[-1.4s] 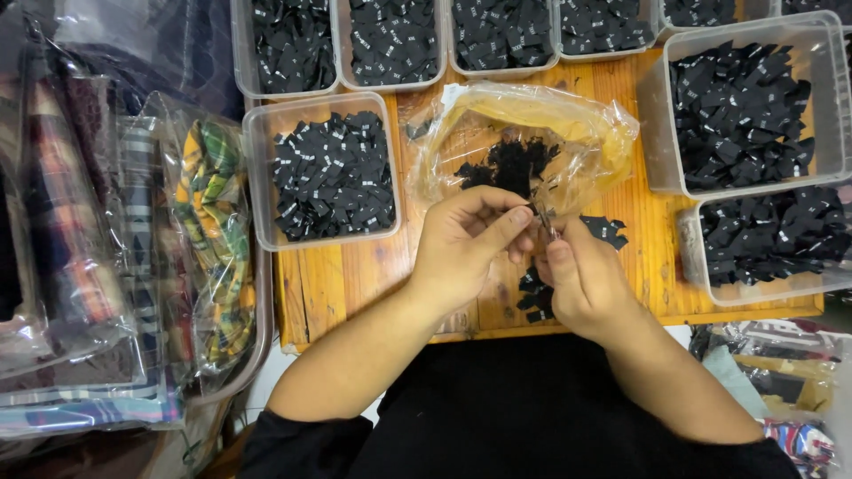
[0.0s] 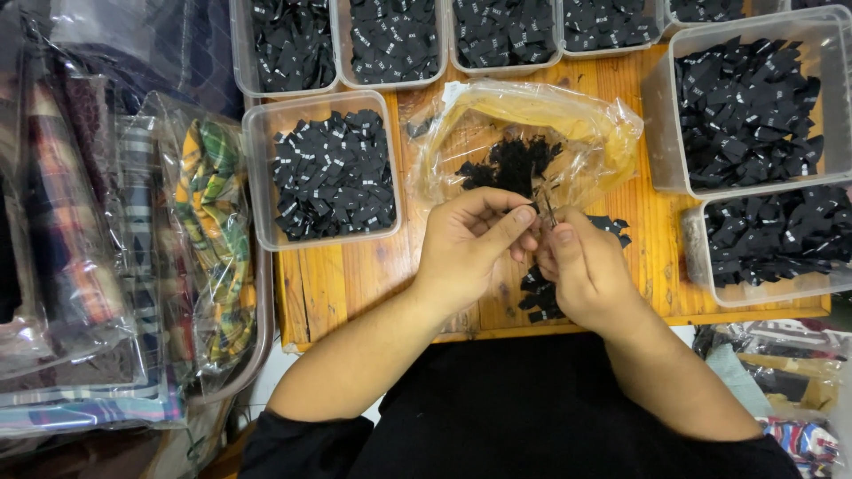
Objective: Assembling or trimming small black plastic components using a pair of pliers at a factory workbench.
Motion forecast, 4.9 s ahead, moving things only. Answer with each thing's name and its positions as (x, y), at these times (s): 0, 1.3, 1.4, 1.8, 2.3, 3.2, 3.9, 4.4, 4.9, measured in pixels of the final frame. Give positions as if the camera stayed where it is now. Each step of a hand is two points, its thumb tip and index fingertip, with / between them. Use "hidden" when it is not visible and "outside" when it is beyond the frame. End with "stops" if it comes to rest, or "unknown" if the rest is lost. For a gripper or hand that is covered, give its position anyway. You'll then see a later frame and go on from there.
pink-handled thread snips: (556, 229) (592, 236) (599, 241) (606, 242) (594, 239) (613, 243) (594, 230) (594, 229) (585, 236)
small black label: (537, 208) (547, 223) (544, 227) (551, 232) (546, 224) (555, 241) (546, 234) (545, 227) (547, 240)
left hand: (529, 213)/(531, 205) (542, 232)/(545, 218) (547, 237)/(549, 212) (546, 235)/(546, 223) (541, 233)/(541, 223) (547, 246)/(553, 239) (542, 233)/(543, 226) (544, 234)/(540, 220) (546, 245)/(547, 233)
right hand: (569, 224)/(540, 254) (554, 233)/(556, 201) (563, 236)/(562, 210) (555, 228)/(556, 213) (547, 230)/(547, 228) (562, 238)/(563, 229) (556, 231)/(552, 231) (552, 229)/(548, 227) (553, 241)/(548, 237)

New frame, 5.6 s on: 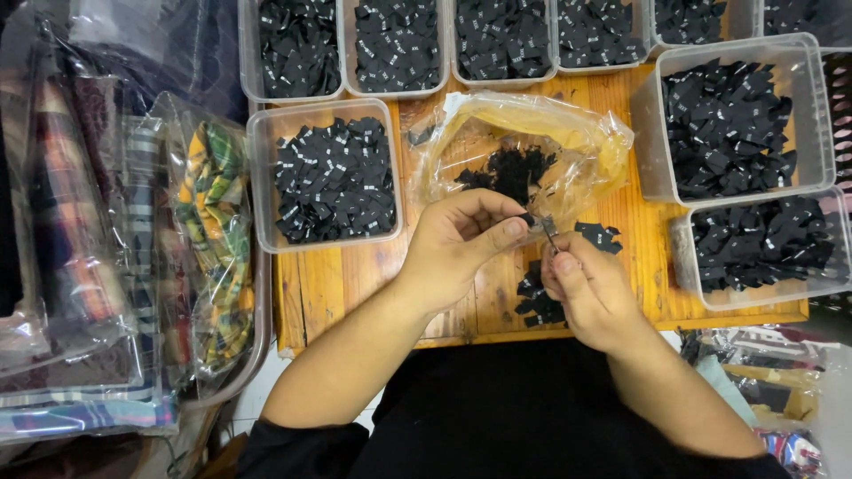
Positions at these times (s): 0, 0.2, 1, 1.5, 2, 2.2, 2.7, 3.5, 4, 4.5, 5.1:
pink-handled thread snips: (558, 255) (551, 253) (547, 248) (547, 247) (545, 246) (549, 250) (545, 249) (544, 248) (545, 247) (542, 243) (539, 240)
right hand: (565, 251)/(541, 274) (558, 248)/(536, 273) (554, 245)/(530, 268) (557, 245)/(529, 268) (556, 244)/(531, 271) (559, 244)/(534, 276) (557, 244)/(532, 272) (552, 244)/(530, 274) (555, 244)/(533, 268) (550, 239)/(527, 261) (548, 238)/(528, 265)

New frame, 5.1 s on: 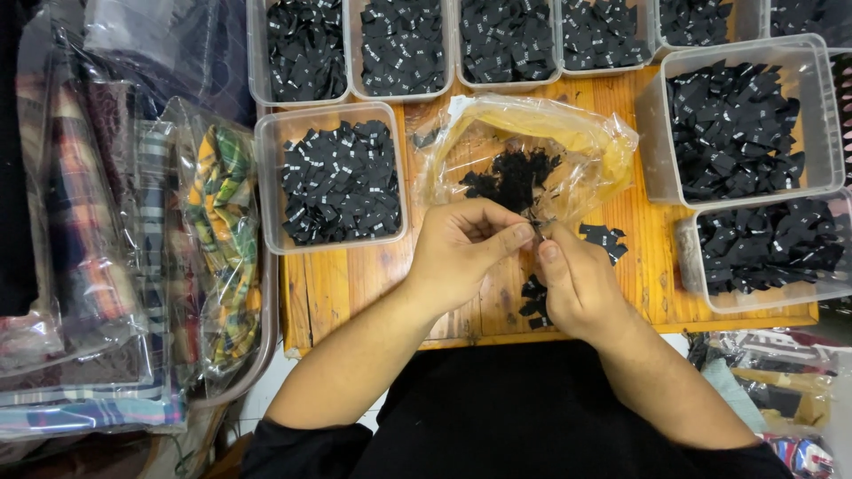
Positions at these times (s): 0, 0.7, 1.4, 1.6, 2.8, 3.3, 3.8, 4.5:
pink-handled thread snips: (545, 242) (551, 238) (547, 242) (546, 242) (542, 237) (576, 224) (596, 233) (596, 232)
left hand: (535, 228)/(531, 219) (532, 220)/(531, 210) (534, 225)/(531, 215) (533, 226)/(531, 216) (530, 226)/(528, 222) (518, 216)/(531, 204) (512, 221)/(529, 207) (492, 218)/(531, 203)
right hand: (554, 240)/(534, 267) (564, 234)/(539, 262) (555, 240)/(538, 259) (555, 240)/(537, 261) (548, 234)/(539, 259) (589, 221)/(556, 244) (560, 225)/(571, 192) (564, 218)/(564, 191)

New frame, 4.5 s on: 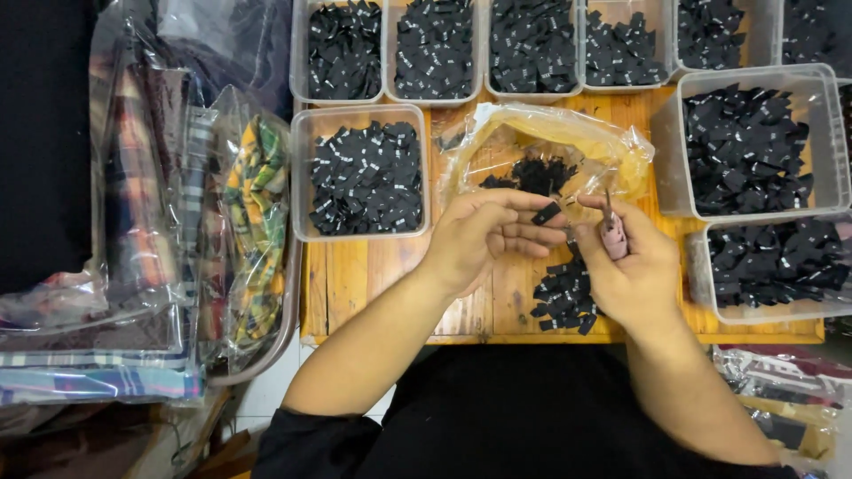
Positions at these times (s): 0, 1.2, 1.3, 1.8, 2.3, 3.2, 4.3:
pink-handled thread snips: (612, 234) (624, 244) (629, 243) (647, 232) (634, 241) (610, 261) (624, 264)
small black label: (546, 213) (565, 233) (568, 233) (585, 219) (405, 106) hidden hidden
left hand: (514, 216)/(551, 204) (558, 240)/(557, 226) (559, 239)/(557, 228) (579, 224)/(580, 218) (391, 123)/(397, 121) (349, 91)/(349, 104) (560, 187)/(562, 175)
right hand: (582, 220)/(583, 194) (577, 235)/(581, 231) (581, 234)/(586, 232) (600, 224)/(600, 218) (595, 233)/(590, 232) (579, 253)/(581, 249) (591, 261)/(596, 245)

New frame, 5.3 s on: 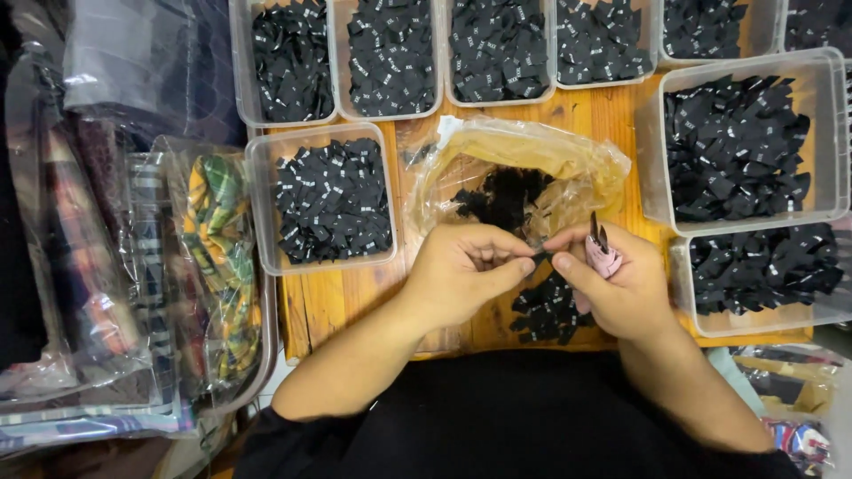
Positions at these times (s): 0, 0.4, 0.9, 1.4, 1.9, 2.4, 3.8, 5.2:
pink-handled thread snips: (600, 257) (592, 257) (581, 255) (555, 261) (547, 266) (549, 267) (551, 265) (584, 266)
small black label: (541, 255) (535, 258) (522, 243) (529, 239) (532, 243) (540, 248) stops
left hand: (529, 262)/(533, 251) (527, 264)/(531, 251) (525, 248)/(526, 230) (520, 240)/(523, 233) (524, 242)/(527, 240) (535, 248)/(538, 246) (536, 247)/(539, 244) (538, 251)/(537, 211)
right hand: (559, 257)/(555, 243) (547, 258)/(546, 248) (538, 250)/(535, 246) (561, 263)/(531, 276) (555, 271)/(539, 285) (558, 269)/(540, 286) (561, 264)/(544, 284) (535, 263)/(539, 258)

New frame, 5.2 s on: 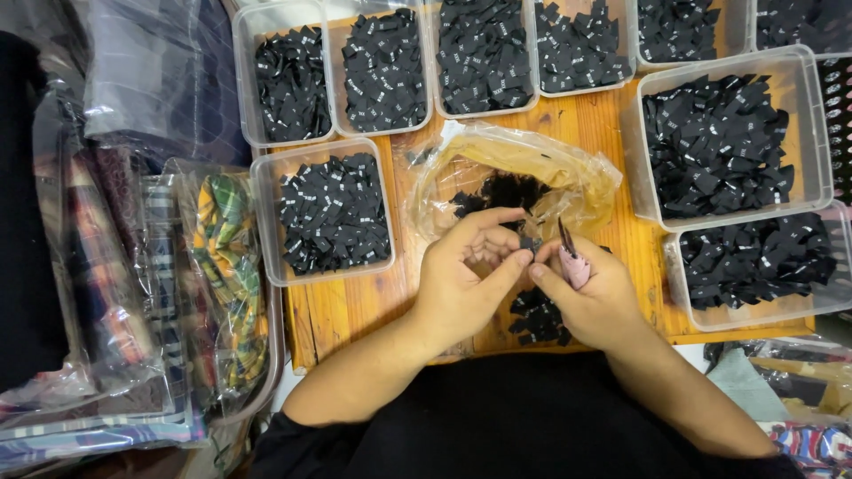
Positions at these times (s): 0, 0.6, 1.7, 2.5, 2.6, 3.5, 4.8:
pink-handled thread snips: (574, 265) (585, 255) (551, 269) (546, 267) (545, 267) (538, 266) (599, 265)
left hand: (525, 251)/(522, 213) (527, 264)/(527, 214) (517, 252)/(525, 243) (521, 255)/(529, 252) (521, 255)/(529, 253) (509, 255)/(518, 255) (498, 249)/(519, 238)
right hand: (527, 264)/(530, 259) (540, 256)/(542, 251) (557, 268)/(545, 280) (551, 268)/(541, 282) (551, 268)/(541, 282) (539, 265)/(534, 283) (556, 255)/(566, 243)

